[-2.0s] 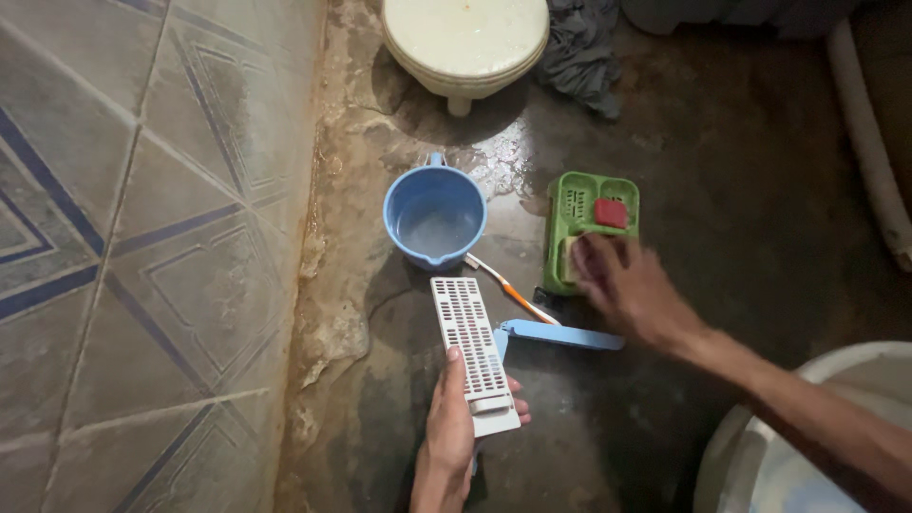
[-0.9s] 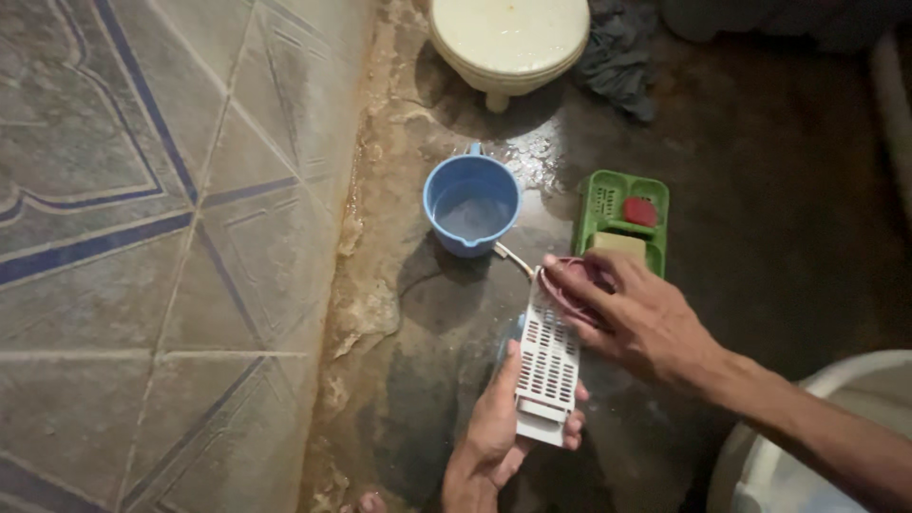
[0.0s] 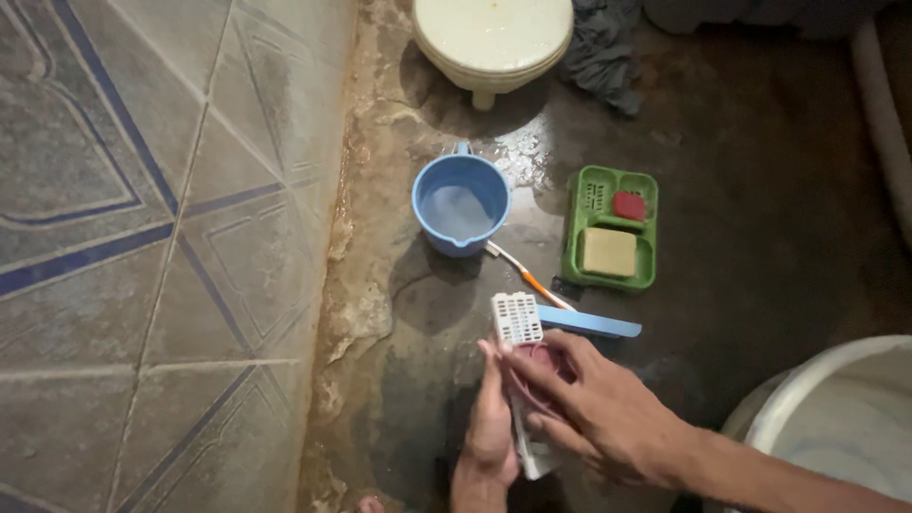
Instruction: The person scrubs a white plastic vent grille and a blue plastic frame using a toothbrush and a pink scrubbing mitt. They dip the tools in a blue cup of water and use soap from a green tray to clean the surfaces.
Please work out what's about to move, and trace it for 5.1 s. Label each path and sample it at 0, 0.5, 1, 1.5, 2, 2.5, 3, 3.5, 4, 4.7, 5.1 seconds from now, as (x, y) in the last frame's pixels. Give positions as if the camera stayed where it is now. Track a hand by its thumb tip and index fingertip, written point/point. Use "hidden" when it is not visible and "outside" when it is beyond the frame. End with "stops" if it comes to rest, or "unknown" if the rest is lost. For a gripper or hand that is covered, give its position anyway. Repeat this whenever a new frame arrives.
white plastic vent grille: (523, 379) (555, 395) (515, 381) (554, 415) (513, 382) (492, 362) (508, 369) (499, 346) (500, 375) (485, 360) (550, 405)
pink scrub brush: (539, 376) (536, 290) (516, 359) (525, 328) (511, 337) (485, 372) (511, 309) (481, 355) (507, 378) (518, 385) (495, 307)
left hand: (488, 349)/(544, 331) (519, 341)/(524, 303) (467, 344)/(496, 298) (476, 342)/(516, 307) (474, 363)/(518, 328) (435, 348)/(487, 301) (441, 342)/(494, 294) (451, 338)/(494, 291) (439, 345)/(480, 311) (409, 364)/(478, 323) (455, 349)/(495, 304)
right hand: (538, 421)/(511, 348) (521, 305)/(529, 241) (509, 387)/(496, 319) (510, 361)/(504, 301) (497, 367)/(489, 304) (484, 399)/(458, 333) (498, 358)/(480, 289) (479, 373)/(457, 311) (507, 406)/(481, 341) (524, 424)/(482, 365) (487, 349)/(454, 283)

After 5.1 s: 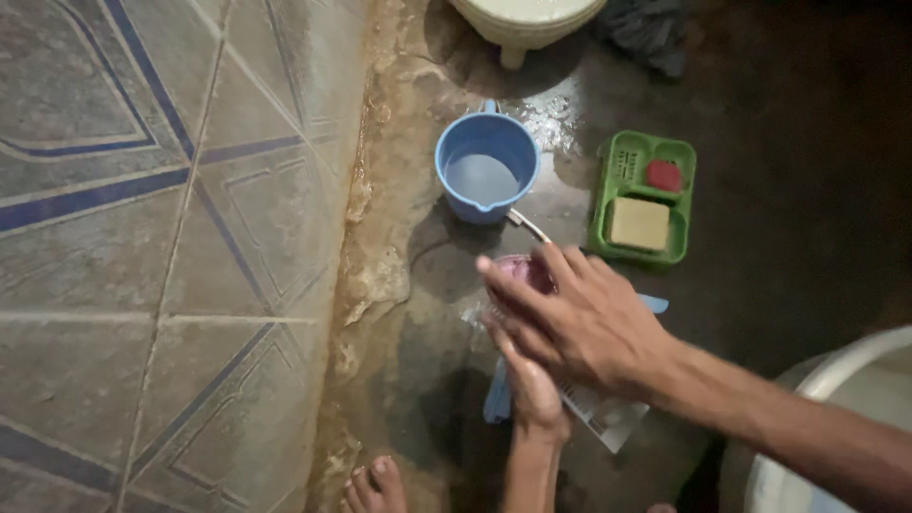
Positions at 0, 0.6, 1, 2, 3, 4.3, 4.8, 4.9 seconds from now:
white plastic vent grille: (573, 388) (568, 364) (504, 318) (496, 316) (473, 327) (483, 309) (514, 294) (518, 285)
pink scrub brush: (523, 285) (548, 259) (597, 308) (584, 338) (554, 359) (636, 340) (607, 301) (610, 287)
left hand: (477, 327)/(517, 283) (488, 302)/(527, 268) (445, 293)/(472, 253) (415, 310)/(472, 271) (439, 328)/(494, 301) (468, 297)/(521, 282) (513, 294)/(570, 280) (517, 288)/(576, 271)
right hand: (512, 328)/(481, 259) (539, 305)/(514, 237) (596, 337)/(577, 271) (588, 384)/(561, 314) (549, 389)/(544, 312) (653, 296)/(621, 272) (593, 302)/(613, 251) (594, 304)/(616, 249)

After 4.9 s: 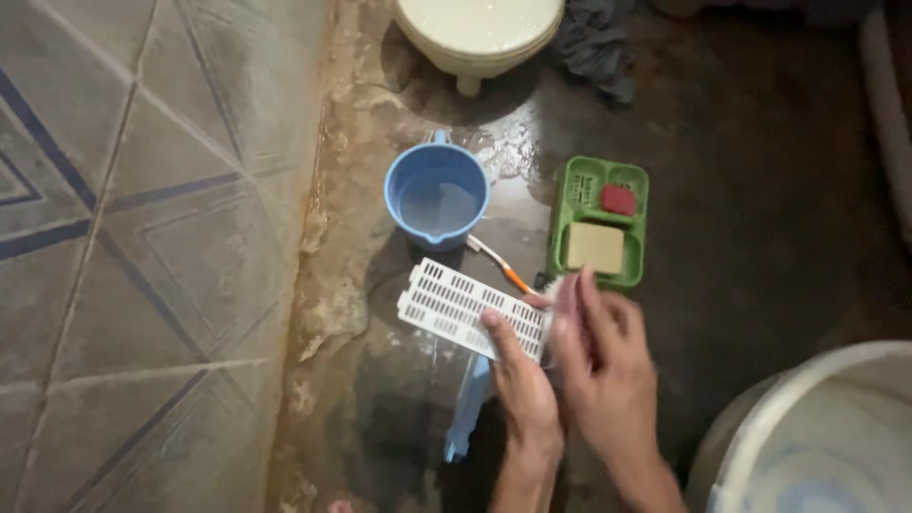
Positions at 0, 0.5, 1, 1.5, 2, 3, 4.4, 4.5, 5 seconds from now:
white plastic vent grille: (483, 316) (485, 331) (482, 322) (488, 326) (492, 329) (493, 359) (560, 382) (551, 392) (545, 392)
pink scrub brush: (570, 322) (571, 328) (561, 342) (573, 318) (604, 345) (644, 417) (582, 399) (581, 426) (572, 420)
left hand: (480, 320)/(543, 302) (492, 332)/(548, 310) (480, 326)/(542, 303) (490, 337)/(542, 308) (505, 328)/(543, 299) (437, 338)/(524, 350) (523, 334)/(568, 360) (513, 334)/(566, 355) (495, 336)/(561, 352)
right hand: (554, 341)/(577, 282) (557, 336)/(581, 280) (534, 357)/(559, 292) (552, 334)/(578, 280) (629, 324)/(623, 277) (674, 411)/(641, 330) (567, 403)/(575, 344) (562, 439)/(562, 373) (558, 446)/(540, 381)

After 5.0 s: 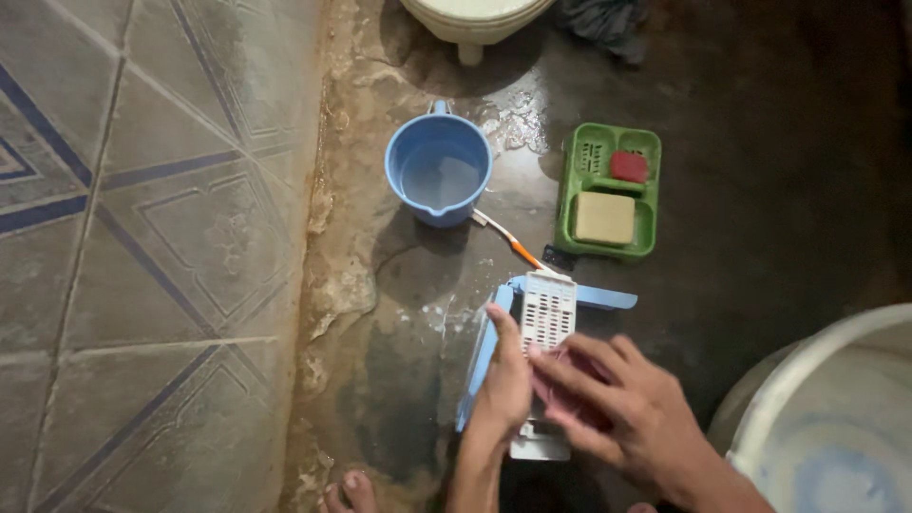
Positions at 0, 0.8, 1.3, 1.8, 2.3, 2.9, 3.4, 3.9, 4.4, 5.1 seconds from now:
white plastic vent grille: (544, 362) (553, 357) (560, 357) (579, 351) (568, 353) (568, 342) (574, 353) (577, 346) (567, 359) (543, 331)
pink scrub brush: (570, 388) (573, 359) (581, 372) (607, 291) (592, 363) (588, 351) (600, 290) (595, 329) (594, 299) (580, 373)
left hand: (491, 307)/(561, 322) (487, 305)/(586, 331) (502, 305)/(591, 324) (509, 301)/(613, 339) (497, 303)/(599, 330) (492, 300)/(593, 323) (511, 307)/(599, 326) (500, 305)/(603, 323) (511, 313)/(588, 334) (468, 303)/(570, 285)
right hand: (556, 415)/(536, 350) (560, 382)/(550, 325) (567, 394)/(549, 340) (583, 333)/(578, 281) (577, 382)/(556, 329) (579, 379)/(558, 327) (585, 322)/(570, 265) (580, 366)/(558, 310) (577, 332)/(566, 273) (568, 406)/(554, 342)

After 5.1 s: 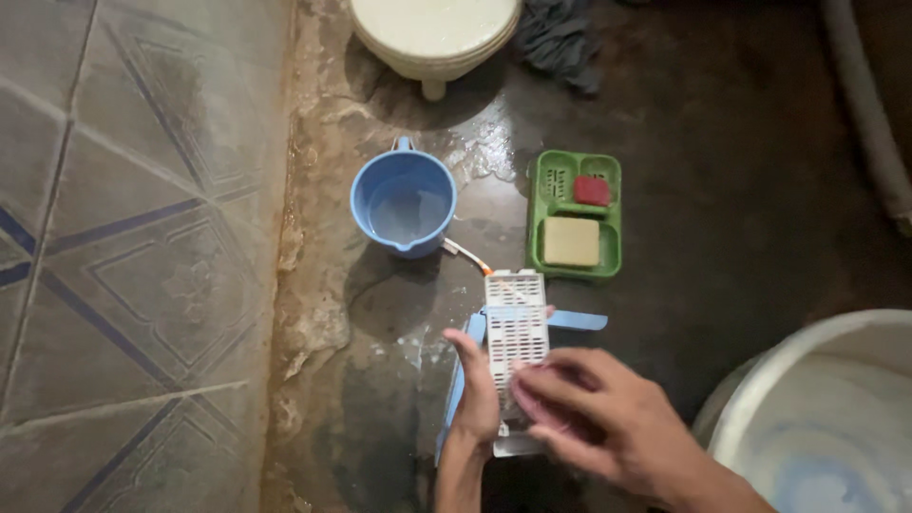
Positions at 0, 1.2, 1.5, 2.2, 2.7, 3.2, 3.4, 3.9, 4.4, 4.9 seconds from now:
white plastic vent grille: (517, 359) (475, 350) (479, 349) (531, 367) (520, 381) (504, 379) (473, 362) (471, 356) (472, 353) (460, 353)
pink scrub brush: (553, 400) (571, 249) (597, 311) (550, 321) (535, 365) (516, 366) (537, 364) (543, 254) (597, 251) (598, 243)
left hand: (441, 335)/(543, 311) (440, 317)/(487, 301) (443, 319)/(491, 301) (488, 331)/(525, 336) (481, 341)/(522, 354) (460, 335)/(512, 347) (428, 326)/(490, 339) (431, 321)/(492, 325) (435, 319)/(491, 316) (417, 324)/(479, 318)
right hand: (544, 435)/(526, 371) (556, 272)/(580, 216) (623, 278)/(591, 262) (522, 357)/(538, 290) (519, 386)/(526, 325) (499, 390)/(503, 325) (528, 385)/(524, 316) (563, 273)/(529, 231) (605, 281)/(590, 218) (600, 239)/(604, 201)

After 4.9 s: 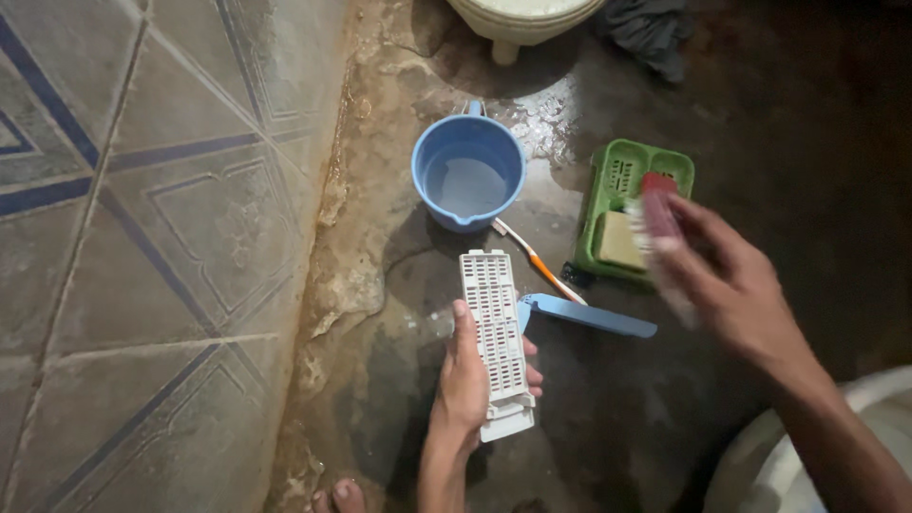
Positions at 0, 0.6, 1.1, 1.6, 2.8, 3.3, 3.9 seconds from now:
white plastic vent grille: (496, 343) (537, 348) (561, 364) (556, 358) (581, 368) (578, 364) (588, 354)
pink scrub brush: (661, 249) (658, 392) (606, 343) (619, 405) (678, 373) (620, 373) (708, 374)
left hand: (457, 307)/(518, 309) (491, 311)/(571, 345) (531, 317)/(574, 328) (511, 311)/(573, 316) (542, 322)/(592, 337) (564, 331)/(601, 330) (549, 320)/(574, 318)
right hand: (669, 245)/(673, 205) (713, 358)/(653, 328) (574, 379)/(609, 287) (593, 436)/(614, 341) (663, 385)/(696, 306) (585, 390)/(599, 321) (724, 361)/(731, 307)

